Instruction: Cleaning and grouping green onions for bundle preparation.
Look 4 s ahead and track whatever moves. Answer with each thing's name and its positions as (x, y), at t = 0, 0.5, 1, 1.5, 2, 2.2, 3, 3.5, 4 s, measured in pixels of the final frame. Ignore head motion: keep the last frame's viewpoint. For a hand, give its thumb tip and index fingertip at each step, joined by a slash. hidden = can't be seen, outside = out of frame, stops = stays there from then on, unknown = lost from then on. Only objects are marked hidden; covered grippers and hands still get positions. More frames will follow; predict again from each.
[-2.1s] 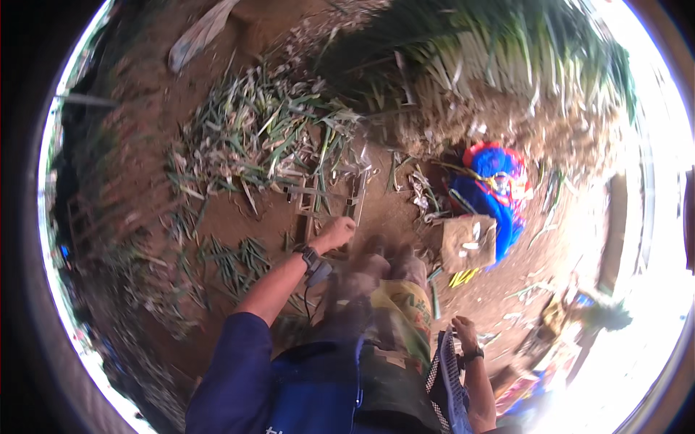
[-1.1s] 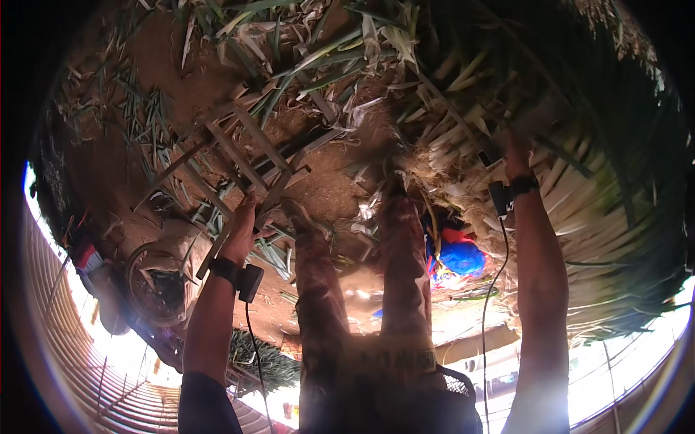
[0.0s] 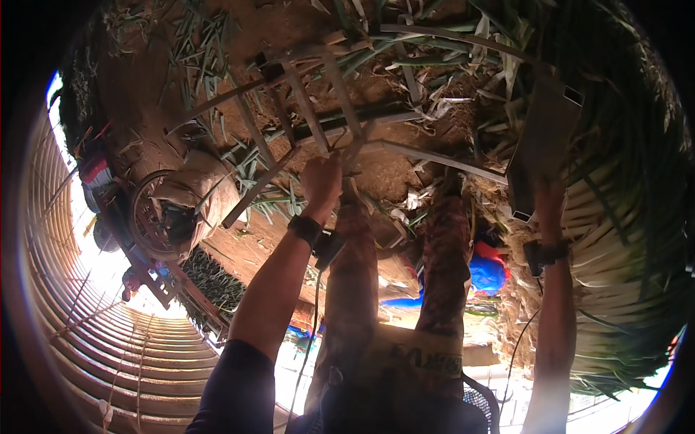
metal bundling rack: (291, 114) (299, 110) (290, 118) (297, 117) (292, 114) (289, 107) (344, 110) (356, 117) (322, 113)
metal end plate with two rails: (541, 141) (514, 87) (450, 84) (454, 84) (474, 142) stops
small stool with tan seat: hidden hidden hidden hidden hidden hidden (374, 264) (367, 243) (384, 225)
left hand: (335, 152)/(338, 173) (343, 156)/(340, 169) (343, 157)/(339, 172) (352, 154)/(348, 170) (345, 152)/(337, 159) (342, 144)/(337, 149) (315, 171)/(335, 151) (355, 191)/(331, 147) (350, 140)/(351, 132)
right hand: (539, 173)/(544, 173) (527, 123)/(527, 116) (470, 107)/(473, 106) (475, 114)/(479, 110) (417, 378)/(419, 379) (390, 364)/(389, 364) (416, 252)/(414, 251) (429, 239)/(429, 238) (420, 260)/(419, 259)

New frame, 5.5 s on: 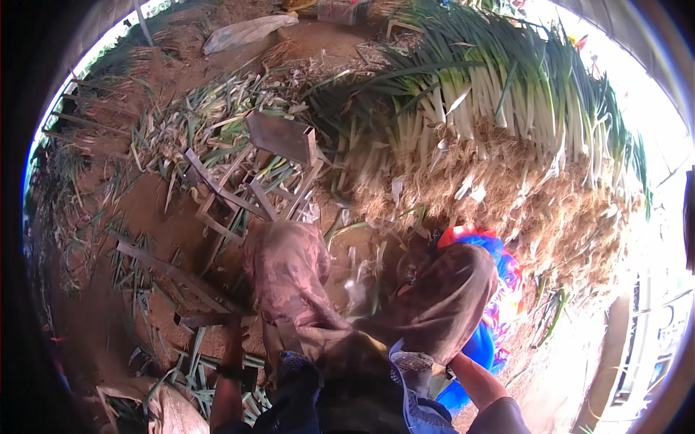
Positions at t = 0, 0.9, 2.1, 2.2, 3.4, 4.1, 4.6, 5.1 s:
bunch of green onions: hidden hidden hidden hidden hidden (473, 102) (425, 89) (361, 127)
left hand: (238, 312)/(237, 314) (273, 329)/(266, 327) (433, 313)/(428, 306) (405, 328)/(401, 322) (402, 128)/(404, 124) (376, 143)/(376, 143) (392, 137)/(386, 141) (375, 147)/(374, 152)
right hand: (417, 335)/(416, 335) (412, 338)/(411, 336) (506, 207)/(503, 203) (481, 182)/(481, 181) (523, 57)/(505, 48) (472, 142)/(483, 131) (422, 151)/(432, 156) (433, 144)/(437, 145)

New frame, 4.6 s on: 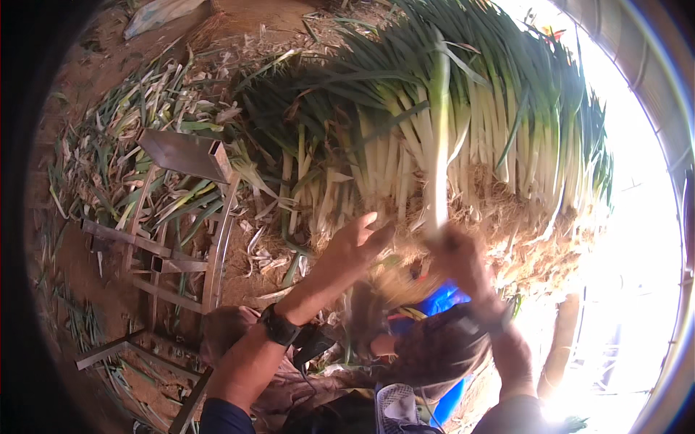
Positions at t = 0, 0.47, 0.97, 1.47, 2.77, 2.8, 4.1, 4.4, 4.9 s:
bunch of green onions: (439, 146) (337, 199) (329, 198) (310, 212) (296, 336) (297, 344) (383, 316) (389, 310) (379, 338)
left hand: (390, 236)/(371, 215) (358, 230)/(354, 229) (351, 232)/(347, 232) (336, 255)/(332, 249) (304, 363)/(302, 348) (300, 375)/(298, 361) (389, 342)/(393, 329) (386, 351)/(393, 334) (406, 379)/(401, 327)
right hand: (424, 242)/(434, 242) (428, 208)/(431, 204) (404, 201)/(418, 194) (384, 247)/(378, 233) (302, 339)/(283, 325) (295, 350)/(272, 343) (497, 270)/(486, 276) (656, 157)/(647, 144) (423, 389)/(401, 330)

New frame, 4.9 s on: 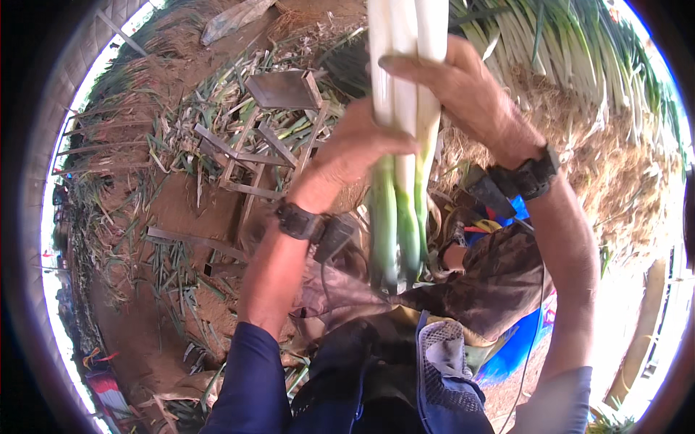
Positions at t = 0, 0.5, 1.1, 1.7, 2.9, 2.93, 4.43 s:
bunch of green onions: (404, 130) (402, 140) (249, 152) (212, 167) (398, 173) (400, 172) (502, 175)
left hand: (421, 147)/(418, 114) (420, 151)/(410, 112) (248, 179)/(241, 137) (190, 199)/(174, 141) (428, 134)/(434, 104) (428, 133)/(434, 105) (430, 223)/(435, 205)
right hand: (391, 67)/(386, 62) (399, 14)/(338, 16) (399, 194)/(401, 195) (360, 212)/(333, 193) (383, 45)/(349, 5) (391, 44)/(359, 3) (536, 98)/(513, 51)

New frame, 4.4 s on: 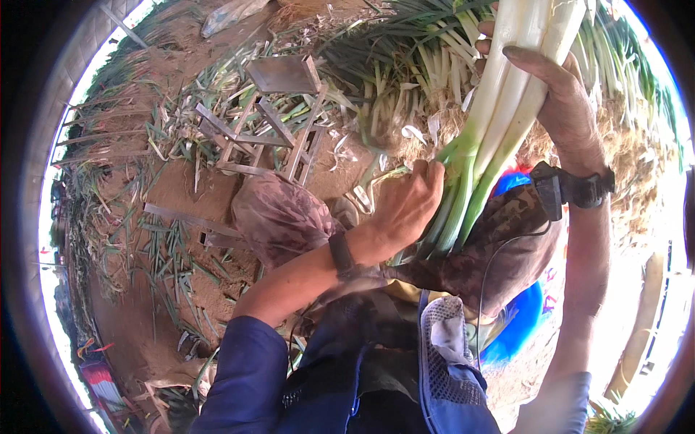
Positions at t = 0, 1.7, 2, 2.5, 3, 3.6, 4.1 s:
bunch of green onions: (494, 125) (515, 138) (522, 122) (534, 127) (404, 124) (419, 90) (408, 101)
left hand: (427, 188)/(432, 170) (345, 108)/(345, 109) (472, 149)/(449, 93) (467, 165)/(413, 82) (442, 117)/(426, 63) (453, 143)/(423, 79) (439, 150)/(427, 115)
right hand: (518, 49)/(496, 16) (555, 73)/(538, 36) (562, 56)/(543, 29) (586, 55)/(571, 27) (487, 84)/outside (417, 86)/(422, 77) (424, 48)/(423, 43)

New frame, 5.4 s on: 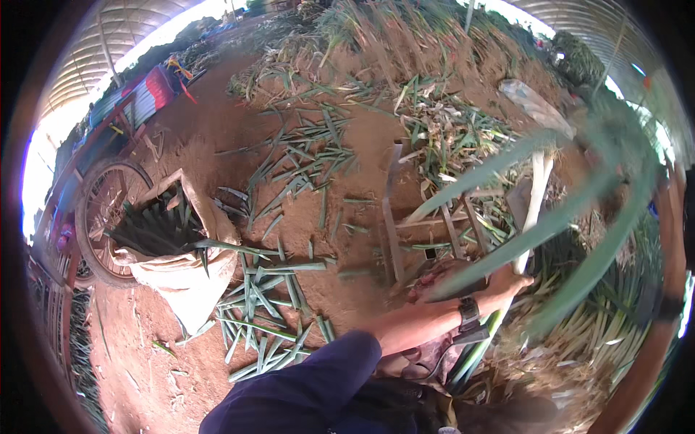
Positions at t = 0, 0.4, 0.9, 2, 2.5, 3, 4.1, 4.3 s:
bunch of green onions: (521, 255) (507, 253) (550, 247) (563, 258) (573, 288) (583, 297) (564, 286) (555, 281)
long green onion leaf: hidden hidden hidden hidden hidden hidden (608, 314) (606, 344)
left hand: (526, 278)/(515, 264) (527, 263)/(519, 255) (571, 242)/(562, 222) (563, 284)/(560, 270) (566, 312)/(572, 299) (571, 318)/(579, 308) (552, 303)/(556, 299) (540, 297)/(542, 294)
right hand: (641, 175)/(642, 119) (619, 274)/(621, 260) (603, 375)/(601, 371) (574, 361)/(587, 346) (611, 340)/(613, 335) (648, 275)/(650, 264) (672, 320)/(675, 315) (658, 342)/(662, 335)

